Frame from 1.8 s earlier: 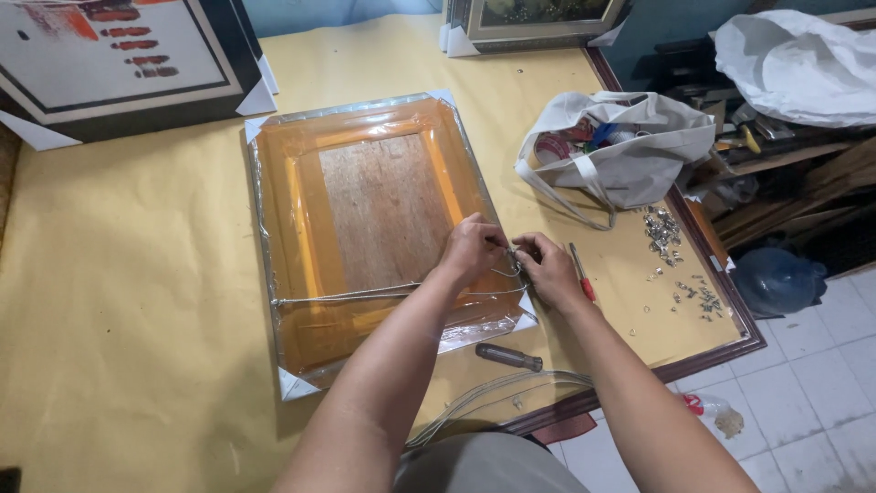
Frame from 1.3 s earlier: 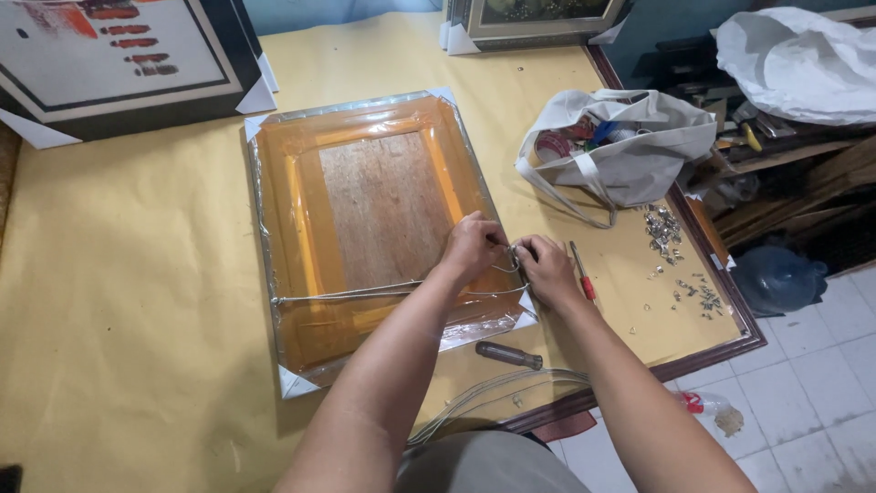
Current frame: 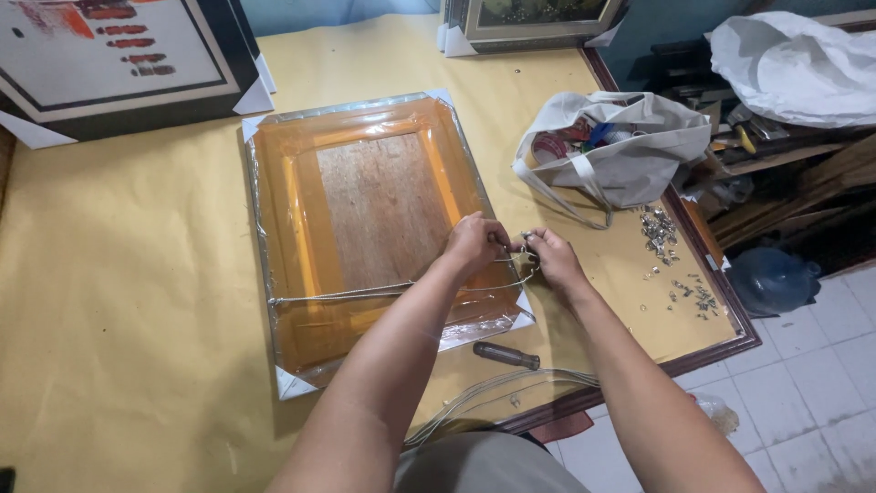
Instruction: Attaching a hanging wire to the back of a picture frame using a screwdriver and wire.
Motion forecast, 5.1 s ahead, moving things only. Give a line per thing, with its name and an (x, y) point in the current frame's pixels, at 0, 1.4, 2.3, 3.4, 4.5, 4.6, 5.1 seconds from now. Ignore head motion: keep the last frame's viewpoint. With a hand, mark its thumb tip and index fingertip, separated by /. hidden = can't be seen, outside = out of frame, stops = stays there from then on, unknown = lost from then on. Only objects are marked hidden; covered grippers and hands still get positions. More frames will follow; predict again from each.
right hand: (524, 239)/(518, 237) (514, 246)/(512, 249) (510, 245)/(513, 254) (510, 256)/(507, 245) (511, 252)/(505, 244) stops

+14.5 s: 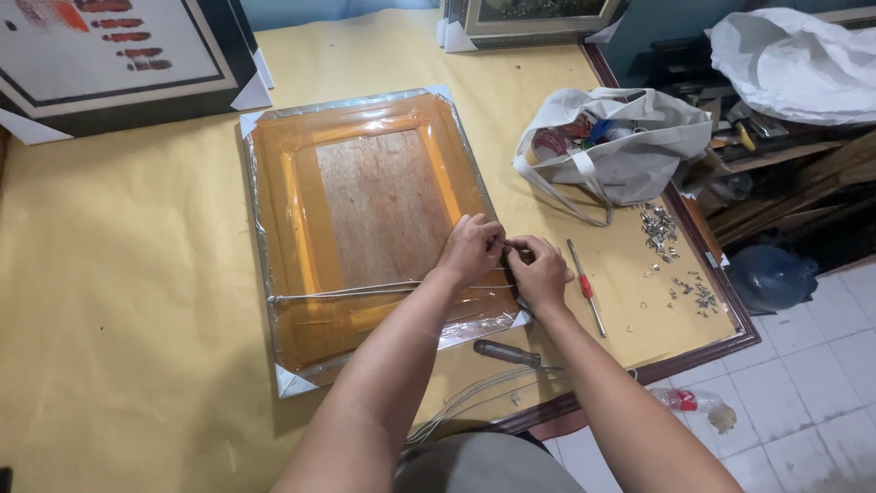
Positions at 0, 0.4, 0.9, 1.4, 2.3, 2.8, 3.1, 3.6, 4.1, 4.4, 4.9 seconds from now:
white hanging wire: (402, 285) (401, 286) (403, 284) (406, 284) (399, 277) (403, 276) (401, 272) (400, 272) (398, 271) stops
left hand: (499, 247)/(498, 245) (485, 228)/(486, 223) (488, 254)/(499, 241) (487, 260)/(505, 250) (491, 277)/(500, 253) (505, 261)/(492, 254) (495, 258)/(490, 255) (496, 256)/(494, 248) (488, 260)/(483, 255) (470, 255)/(465, 252) (444, 227)/(434, 244)
right hand: (510, 249)/(509, 243) (508, 253)/(507, 243) (507, 243)/(506, 235) (524, 239)/(520, 240) (519, 271)/(515, 267) (527, 243)/(527, 241) (504, 245)/(510, 240) (512, 229)/(510, 237) (501, 243)/(508, 239) stops

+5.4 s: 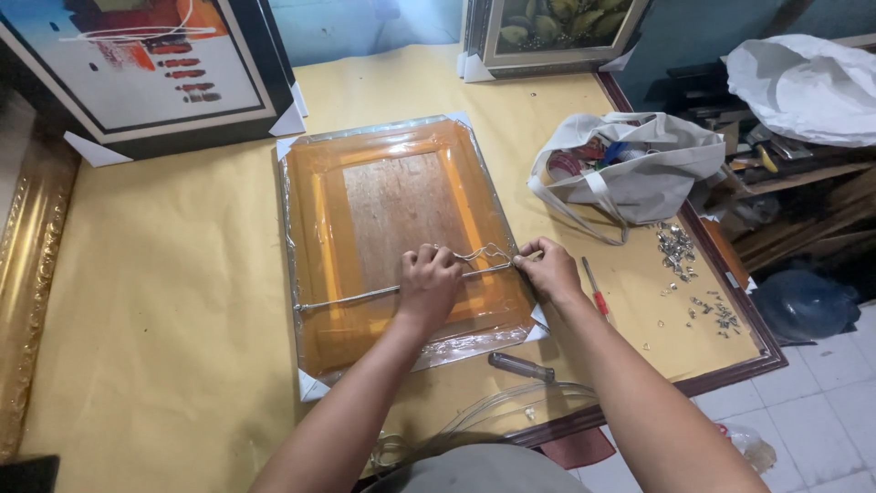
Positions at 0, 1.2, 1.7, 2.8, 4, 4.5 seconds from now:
left hand: (459, 281)/(455, 277) (482, 286)/(490, 278) (503, 275)/(493, 274) (499, 258)/(500, 256) (499, 257)/(499, 249) (513, 245)/(506, 251)

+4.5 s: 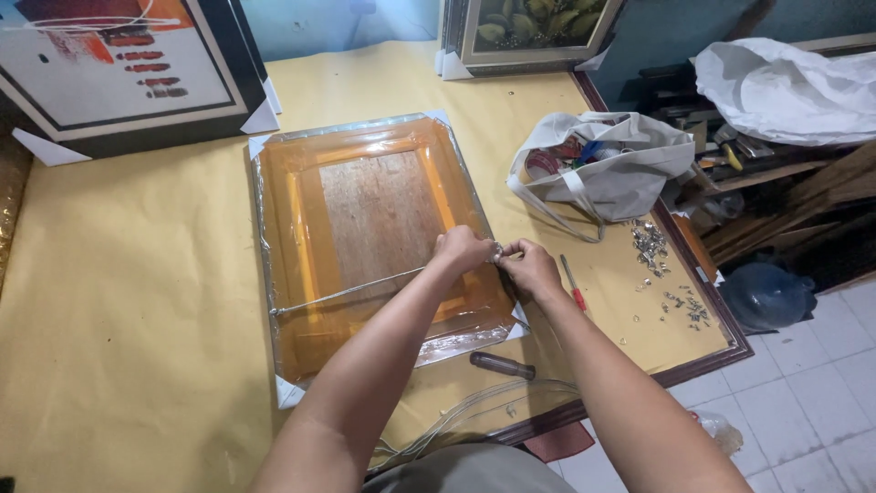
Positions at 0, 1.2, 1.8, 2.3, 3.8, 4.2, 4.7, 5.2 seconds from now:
white hanging wire: (391, 278) (390, 282) (391, 285) (394, 284) (395, 290) (391, 292) (379, 293) (379, 288)
left hand: (492, 244)/(486, 250) (499, 235)/(509, 225) (473, 277)/(474, 278) (479, 272)/(471, 270) (497, 259)/(493, 252) (486, 255)/(490, 256) (458, 287)/(454, 281) (461, 277)/(454, 271)
right hand: (496, 263)/(501, 256) (493, 264)/(495, 258) (496, 251)/(498, 249) (514, 226)/(517, 228) (508, 288)/(506, 287) (490, 288)/(488, 283) (468, 269)/(467, 253) (472, 270)/(466, 268)

